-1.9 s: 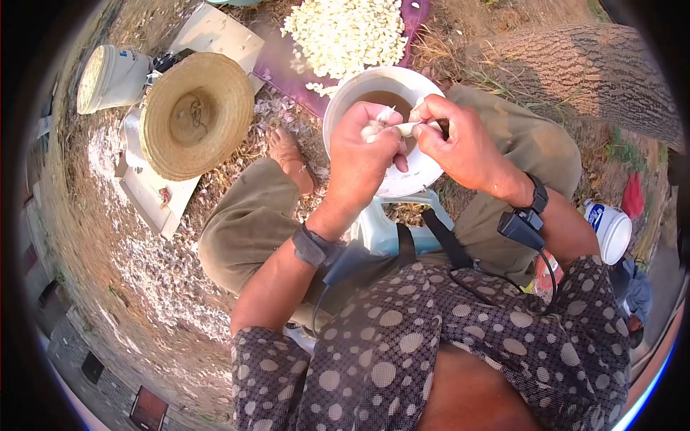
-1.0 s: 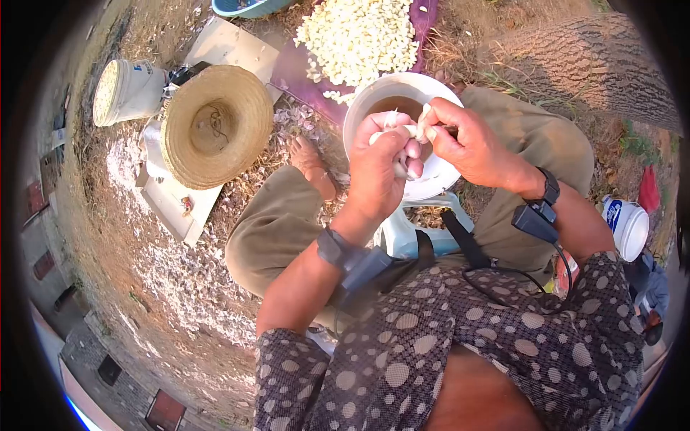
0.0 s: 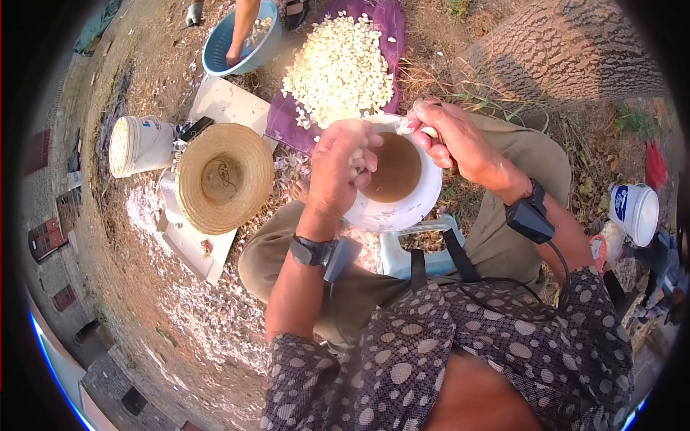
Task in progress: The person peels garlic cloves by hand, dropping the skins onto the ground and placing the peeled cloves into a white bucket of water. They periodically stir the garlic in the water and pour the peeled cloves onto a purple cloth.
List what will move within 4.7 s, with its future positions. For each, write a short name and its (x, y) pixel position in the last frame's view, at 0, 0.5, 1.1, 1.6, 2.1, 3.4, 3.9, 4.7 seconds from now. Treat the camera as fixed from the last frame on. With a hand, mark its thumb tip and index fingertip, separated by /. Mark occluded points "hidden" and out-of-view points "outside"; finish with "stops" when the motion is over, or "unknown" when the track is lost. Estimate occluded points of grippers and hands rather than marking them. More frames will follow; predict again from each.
small dark knife: (392, 153) (388, 144) (348, 176) (338, 169) (332, 165) hidden (392, 175) (383, 176)
handful of garlic cloves: (358, 162) (332, 165) (324, 200) (302, 203) (302, 206) (333, 205) (360, 205) (339, 185)
left hand: (354, 123)/(366, 126) (333, 154)/(336, 154) (331, 194)/(328, 187) (314, 196)/(314, 192) (315, 201)/(310, 196) (309, 179)/(337, 179) (354, 173)/(373, 177) (348, 181)/(354, 176)
right hand: (422, 108)/(414, 128) (373, 167)/(353, 160) (327, 194)/(315, 170) (318, 186)/(321, 176) (314, 182)/(317, 182) (343, 208)/(337, 196) (376, 189)/(376, 177) (358, 181)/(358, 175)

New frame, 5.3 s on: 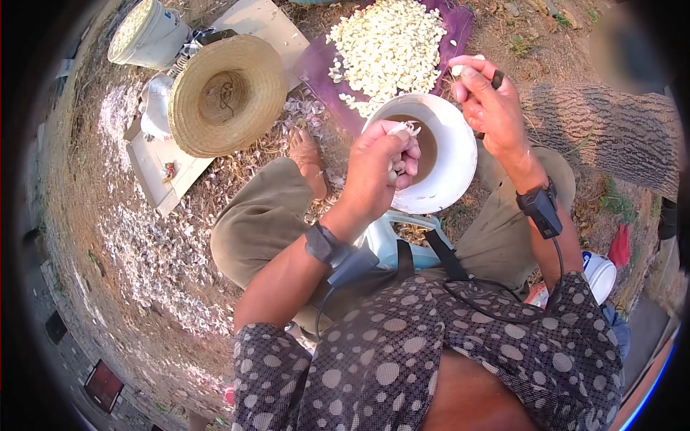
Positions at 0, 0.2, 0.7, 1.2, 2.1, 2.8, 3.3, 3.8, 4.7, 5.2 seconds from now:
small dark knife: (496, 82) (520, 64) (490, 102) (458, 140) (432, 172) (456, 144) (461, 143) (459, 142) (452, 139) (444, 151)
handful of garlic cloves: (399, 149) (384, 145) (391, 150) (400, 135) (401, 155) (400, 154) (397, 140) (399, 142) (391, 143) (386, 145)
left hand: (401, 133)/(410, 135) (368, 112)/(398, 118) (369, 121)/(395, 120) (410, 134)/(412, 133) (414, 160)/(414, 160) (407, 148)/(407, 141) (407, 136)/(410, 135) (411, 139)/(413, 142) (405, 147)/(407, 141) (401, 145)/(401, 143)
right hand: (468, 70)/(455, 64) (493, 42)/(481, 31) (411, 158)/(408, 144) (438, 138)/(441, 129) (436, 167)/(432, 158) (421, 154)/(422, 139) (430, 148)/(435, 140) (430, 150)/(425, 148) (425, 148)/(417, 147) (413, 154)/(415, 140)

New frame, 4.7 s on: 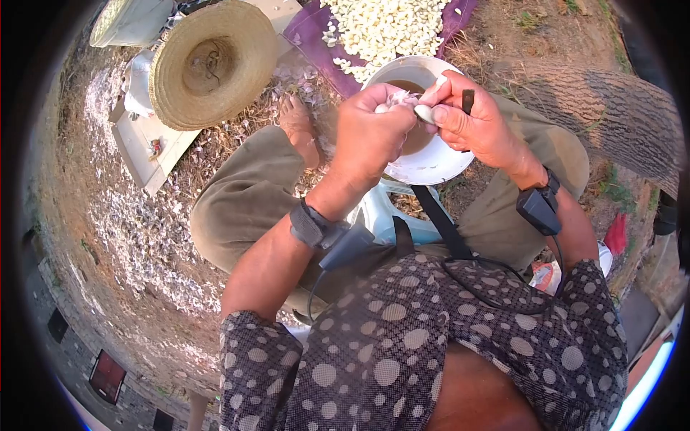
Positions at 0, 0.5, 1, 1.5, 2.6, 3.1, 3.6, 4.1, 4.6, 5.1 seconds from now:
small dark knife: (467, 102) (457, 117) (470, 114) (490, 85) hidden (450, 133) (474, 120) (500, 109) (499, 114) (493, 118)
handful of garlic cloves: (395, 105) (388, 107) (408, 116) (384, 83) (358, 104) (393, 104) (432, 107) (443, 98) stops
left hand: (411, 110)/(413, 102) (406, 107)/(406, 105) (425, 117)/(425, 116) (381, 88)/(389, 85) (320, 71)/(368, 67) (379, 78)/(404, 82) (442, 100)/(442, 108) (455, 92)/(453, 98) (456, 92)/(456, 88) (453, 103)/(452, 97)
right hand: (435, 111)/(426, 109) (421, 118)/(423, 101) (431, 118)/(431, 107) (464, 81)/(445, 77) (404, 134)/(408, 106) (419, 135)/(429, 120) (449, 126)/(456, 119) (475, 104)/(466, 101) (477, 100)/(473, 92) (469, 106)/(470, 101)

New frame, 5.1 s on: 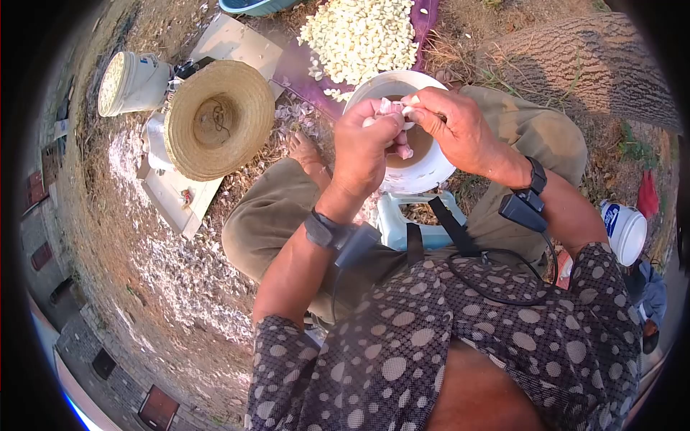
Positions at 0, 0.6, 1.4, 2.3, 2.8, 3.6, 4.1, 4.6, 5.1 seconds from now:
white plastic bucket: (403, 138) (403, 138) (404, 130) (435, 80) outside outside stops
small dark knife: (441, 117) (438, 115) (490, 76) (561, 72) (472, 43) outside outside outside outside
left hand: (399, 116)/(398, 110) (394, 110)/(394, 108) (402, 172)/(400, 151) (425, 102)/(410, 82) outside outside outside outside outside
right hand: (413, 114)/(415, 108) (417, 113)/(408, 91) (477, 77)/(477, 65) (551, 65)/(546, 60) (456, 16)/(442, 38) outside outside outside outside

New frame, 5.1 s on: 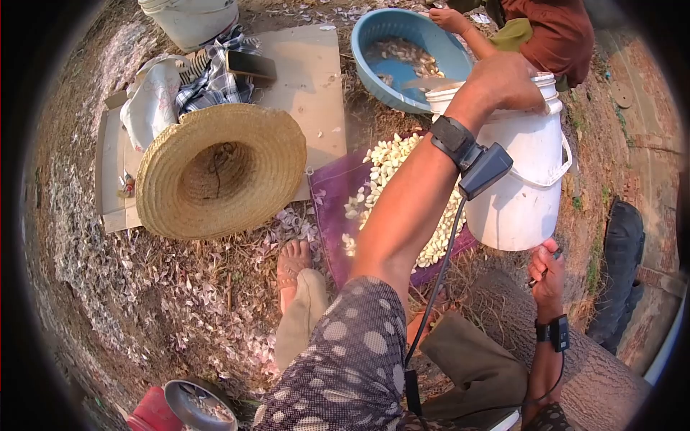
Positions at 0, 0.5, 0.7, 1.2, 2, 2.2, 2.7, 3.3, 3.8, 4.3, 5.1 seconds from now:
white plastic bucket: (507, 167) (509, 163) (508, 163) (502, 171) (497, 418) outside (428, 415) (371, 387) (370, 381) stops
small dark knife: (547, 265) (552, 264) (551, 264) (515, 294) (522, 363) (519, 417) (508, 405) (520, 413) (536, 407) (529, 410) (527, 410)
left hand: (538, 112)/(526, 91) (539, 108)/(522, 88) (537, 107)/(523, 84) (553, 143)/(541, 117) (468, 428)/(473, 423) outside outside (325, 417)/(328, 404) (358, 340)/(361, 312) (331, 322)/(335, 302) (356, 336)/(360, 313)
right hand: (544, 247)/(543, 242) (548, 248)/(547, 242) (546, 248)/(545, 242) (521, 266)/(521, 257) (507, 368)/(503, 365) (510, 417)/(509, 411) (498, 411)/(499, 405) (510, 418)/(509, 415) (528, 401)/(530, 396) (520, 409)/(521, 405) (524, 404)/(524, 403)

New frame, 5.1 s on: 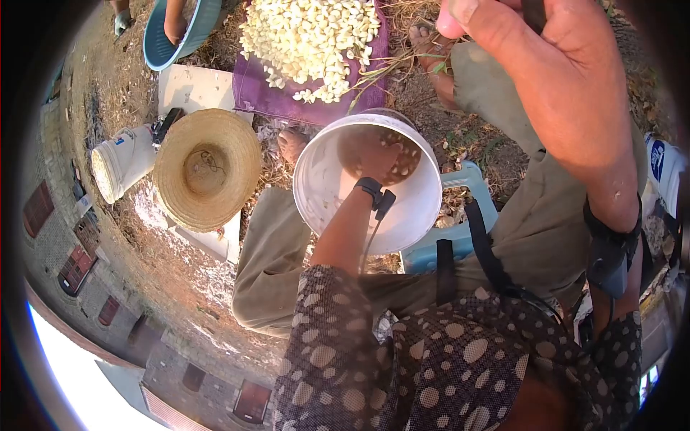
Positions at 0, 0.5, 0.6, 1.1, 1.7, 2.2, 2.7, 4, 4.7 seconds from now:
small dark knife: (534, 13) hidden hidden hidden hidden hidden (402, 82) hidden (420, 197)
single garlic clove: hidden hidden hidden hidden (405, 183) (382, 206) hidden hidden hidden
handful of wet garlic cloves: hidden hidden hidden hidden hidden hidden hidden (412, 170) (362, 240)
left hand: (394, 147)/(374, 126) (404, 161)/(397, 162) (395, 160)/(391, 167) (403, 163)/(403, 160) (409, 178)/(414, 175) (368, 202)/(391, 183) (315, 185)/(326, 194) (418, 172)/(420, 162) (318, 240)/(361, 208)
right hand: (467, 2)/outside (468, 27)/(473, 36) (483, 31)/(492, 40) (486, 27)/(493, 41) (460, 47)/(474, 56) (448, 84)/(452, 91) (364, 92)/(358, 82) (447, 56)/(451, 59) (402, 211)/(400, 202)

